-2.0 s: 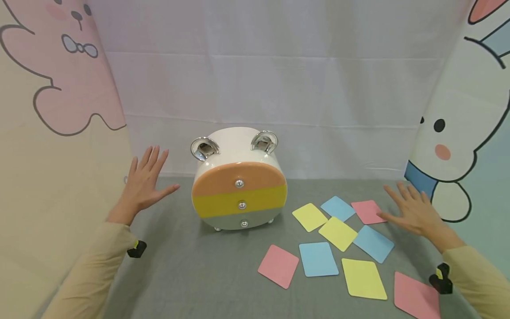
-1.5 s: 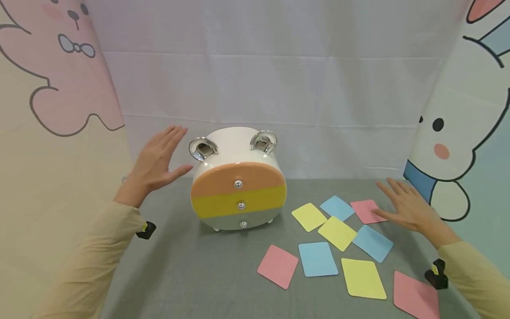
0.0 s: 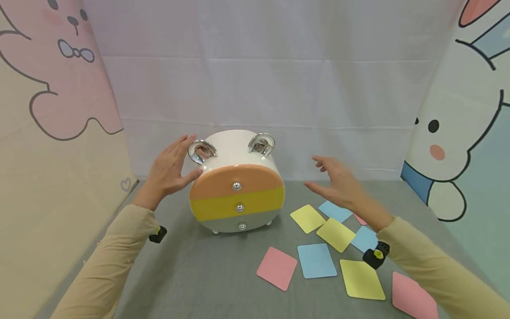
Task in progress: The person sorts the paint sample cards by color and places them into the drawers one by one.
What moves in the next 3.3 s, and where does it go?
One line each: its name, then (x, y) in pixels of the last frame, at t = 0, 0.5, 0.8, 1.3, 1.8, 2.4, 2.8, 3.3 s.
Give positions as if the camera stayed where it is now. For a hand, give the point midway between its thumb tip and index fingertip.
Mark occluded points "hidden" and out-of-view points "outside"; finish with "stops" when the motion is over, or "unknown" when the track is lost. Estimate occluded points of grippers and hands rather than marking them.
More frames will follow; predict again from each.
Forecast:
orange drawer with silver knob: (236, 182) (236, 182) (236, 182) (236, 182) (236, 181) (236, 183) (237, 189) (237, 198)
right hand: (308, 172) (273, 177) (252, 183) (236, 188) (234, 187) (234, 189) (235, 196) (236, 206)

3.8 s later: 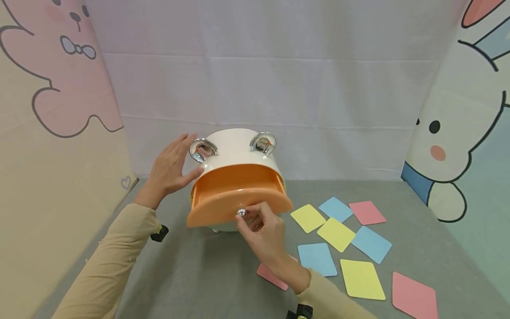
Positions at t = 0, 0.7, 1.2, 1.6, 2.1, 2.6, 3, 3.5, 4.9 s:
pink paint sample card: (272, 276) (272, 276) (272, 276) (272, 276) (272, 276) (272, 276) (277, 267) (279, 266) (308, 176)
right hand: (240, 215) (241, 223) (244, 224) (263, 241) (283, 259) (285, 271) (283, 273) (285, 273) (318, 180)

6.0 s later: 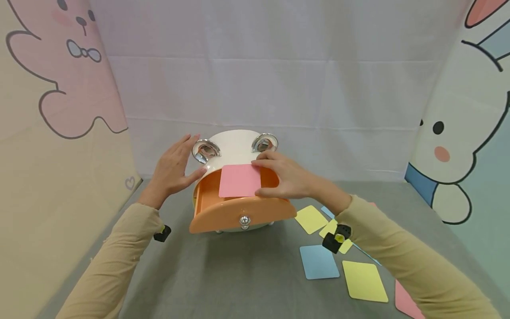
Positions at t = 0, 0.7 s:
pink paint sample card: (240, 181) (242, 194)
right hand: (253, 178) (266, 176)

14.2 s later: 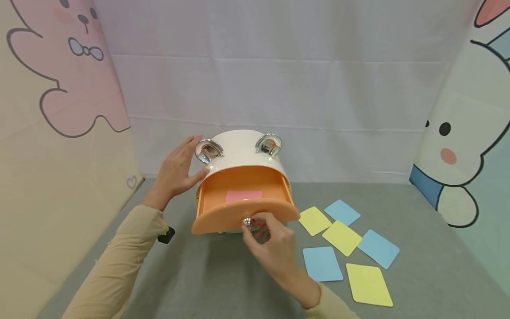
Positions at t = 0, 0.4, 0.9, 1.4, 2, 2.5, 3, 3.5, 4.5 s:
orange drawer with silver knob: (245, 212) (245, 209) (244, 200) (243, 191) (243, 183) stops
yellow drawer with silver knob: hidden hidden (238, 213) (238, 213) (238, 213) (238, 213) (238, 213) (248, 206) (251, 225)
right hand: (246, 225) (246, 222) (245, 210) (243, 198) (243, 189) (244, 192) (244, 209) (244, 210) (248, 232)

